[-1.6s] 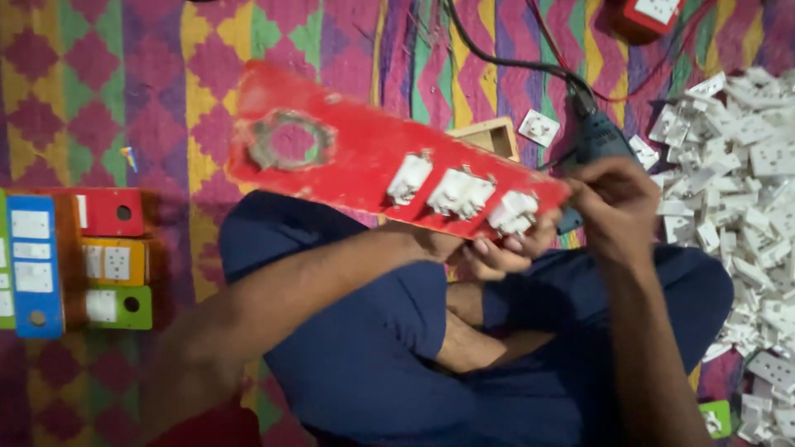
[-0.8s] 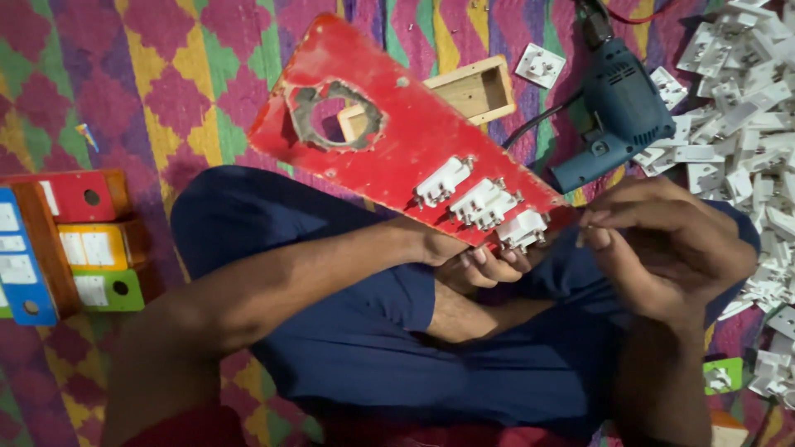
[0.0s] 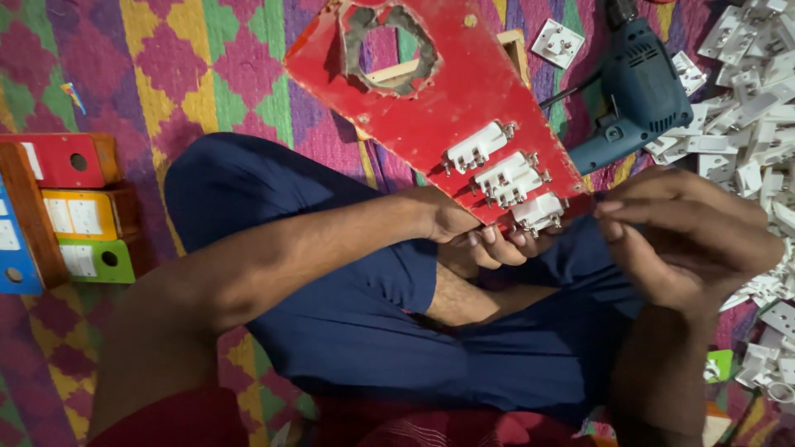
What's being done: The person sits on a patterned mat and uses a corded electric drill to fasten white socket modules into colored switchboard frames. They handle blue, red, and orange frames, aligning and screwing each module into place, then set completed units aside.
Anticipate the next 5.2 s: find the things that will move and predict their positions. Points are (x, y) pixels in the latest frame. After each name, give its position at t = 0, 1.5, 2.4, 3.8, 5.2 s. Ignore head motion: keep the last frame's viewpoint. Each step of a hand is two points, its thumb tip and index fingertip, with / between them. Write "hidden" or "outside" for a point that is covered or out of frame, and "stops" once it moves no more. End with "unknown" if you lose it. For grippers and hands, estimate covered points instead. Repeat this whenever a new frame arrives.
red switchboard panel with white modules: (447, 118) (466, 124) (457, 112) (461, 110) (548, 61)
left hand: (532, 218)/(508, 238) (542, 233)/(522, 244) (529, 232)/(519, 246) (544, 231)/(525, 250) (511, 73)/(517, 47)
right hand: (612, 215)/(618, 199) (585, 216)/(592, 211) (603, 282)/(596, 218) (544, 254)/(571, 181) (650, 97)/(664, 122)

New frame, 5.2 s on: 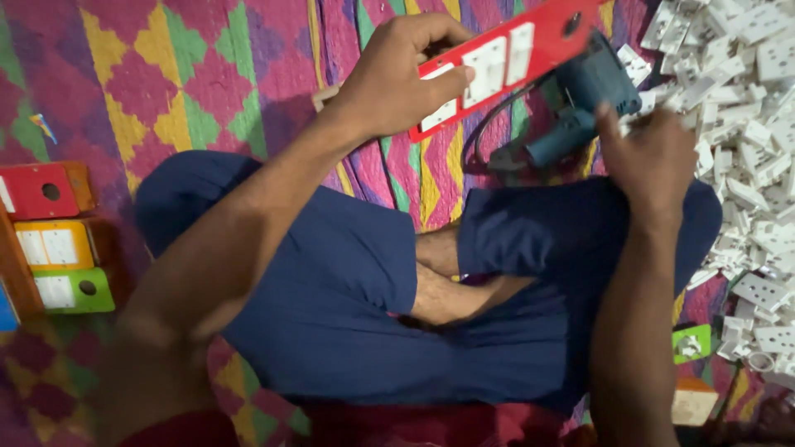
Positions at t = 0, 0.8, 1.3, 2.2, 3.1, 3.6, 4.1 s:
red switchboard panel with white modules: (503, 60) (455, 22) (432, 23) (448, 17) (441, 25) (438, 12) (451, 12)
teal corded electric drill: (596, 84) (633, 56) (580, 108) (579, 114) (561, 123) (563, 130) (574, 129)
left hand: (471, 74)/(474, 49) (433, 33)/(424, 5) (413, 29)/outside (410, 46)/(410, 18) (408, 25)/(409, 4) (398, 34)/outside (415, 35)/outside
right hand: (605, 89)/(621, 113) (615, 78)/(633, 66) (549, 159)/(597, 110) (540, 156)/(579, 112) (526, 169)/(560, 119) (521, 183)/(569, 121) (533, 177)/(573, 128)

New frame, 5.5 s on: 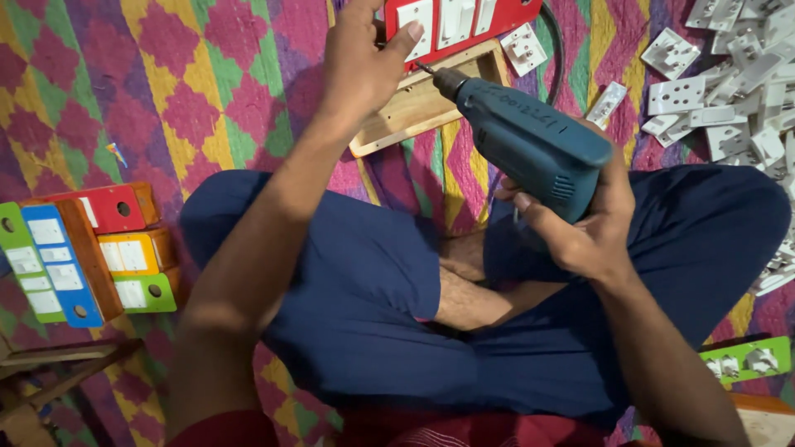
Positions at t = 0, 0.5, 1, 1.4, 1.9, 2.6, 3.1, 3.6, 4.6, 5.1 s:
red switchboard panel with white modules: (466, 20) (465, 18) (466, 23) (471, 34) (368, 6) (595, 138) (587, 160) (507, 98) (514, 41) (507, 53)
teal corded electric drill: (537, 149) (538, 148) (523, 151) (549, 151) (646, 91) (615, 52) (614, 73) stops
left hand: (419, 28)/outside (419, 29)/outside (423, 31)/(407, 0) (447, 36)/(429, 28) outside (459, 201)/(463, 199) (472, 186)/(472, 187) (455, 65)/outside (512, 98)/(494, 11) (518, 115)/(501, 40)
right hand: (524, 196)/(559, 135) (528, 195)/(564, 132) (519, 204)/(558, 137) (541, 195)/(575, 130) (626, 141)/(630, 102) (636, 107)/(619, 101) (685, 117)/(696, 109) (550, 173)/(575, 169) (537, 124)/(532, 125) (523, 110)/(514, 108)

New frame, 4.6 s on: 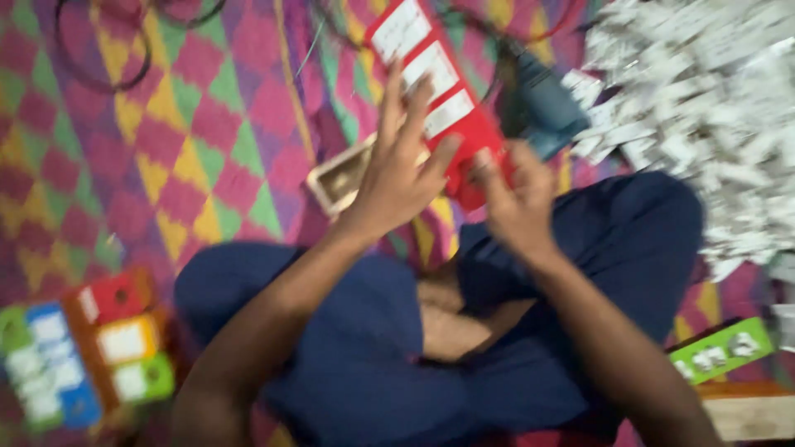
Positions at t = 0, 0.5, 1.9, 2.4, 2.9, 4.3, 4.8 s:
red switchboard panel with white modules: (441, 99) (435, 109) (413, 141) (384, 75) (109, 305) (108, 350) (108, 350)
open wooden switchboard box: (354, 174) (354, 174) (339, 183) (323, 132) (150, 273) (136, 341) (136, 341)
left hand: (454, 143)/(424, 80) (460, 156)/(435, 100) (441, 170)/(400, 111) (434, 91)/(371, 31) (164, 269)/(69, 286) (166, 156)/(81, 153) unknown
right hand: (483, 161)/(480, 162) (470, 151)/(463, 151) (568, 124)/(559, 127) unknown

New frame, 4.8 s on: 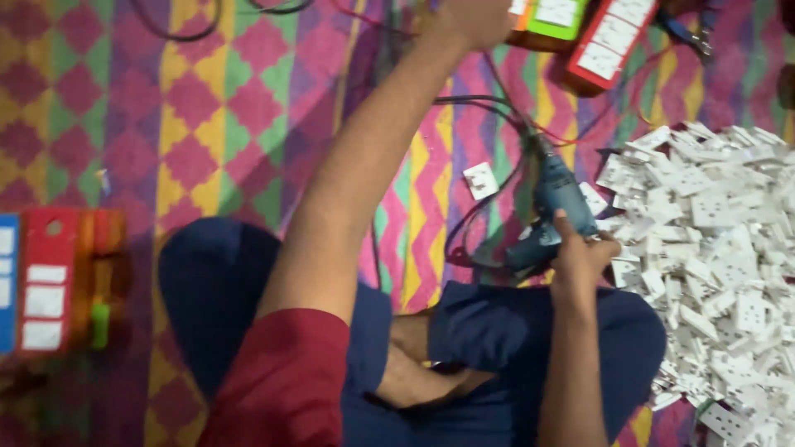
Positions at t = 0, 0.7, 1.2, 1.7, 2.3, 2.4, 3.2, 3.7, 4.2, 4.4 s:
teal corded electric drill: (559, 205) (536, 193) (512, 180) (555, 183) (565, 214) (553, 226) (491, 235) (477, 233) (465, 241) (461, 241)
orange switchboard panel with white modules: hidden outside (415, 48) (392, 145) (379, 154) (376, 150) (415, 158) (421, 154) stops
right hand: (562, 213)/(601, 226) (496, 207)/(545, 215) (469, 196)/(522, 171) (504, 203)/(545, 172) (527, 244)/(551, 197) (527, 256)/(548, 210) (475, 275)/(512, 216) (466, 272)/(502, 211) (460, 275)/(493, 233) (453, 273)/(487, 225)

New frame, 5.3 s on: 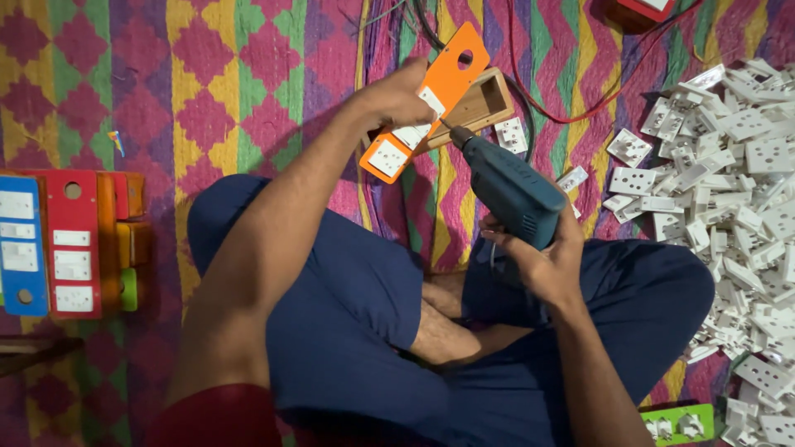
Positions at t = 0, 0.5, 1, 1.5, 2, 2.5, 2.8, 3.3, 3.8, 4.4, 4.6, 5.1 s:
teal corded electric drill: (515, 195) (510, 186) (517, 182) (522, 180) (523, 183) (510, 194) (510, 194) (514, 194) (510, 192) (515, 192) (522, 191) (506, 186)
left hand: (431, 117)/(431, 72) (428, 119)/(434, 78) (425, 125)/(435, 79) (426, 129)/(432, 76) (430, 114)/(433, 76) (437, 115)/(432, 70) (438, 114)/(433, 70) (437, 115)/(434, 73) (436, 113)/(434, 70) (435, 113)/(439, 81) (405, 125)/(416, 108) (403, 126)/(404, 106)
right hand: (500, 232)/(521, 187) (500, 227)/(519, 179) (507, 219)/(524, 175) (505, 210)/(519, 172) (505, 222)/(516, 179) (499, 237)/(510, 186) (497, 235)/(510, 187) (498, 235)/(512, 187) (496, 231)/(512, 184) (499, 228)/(516, 183) (510, 232)/(522, 186) (491, 229)/(504, 184)

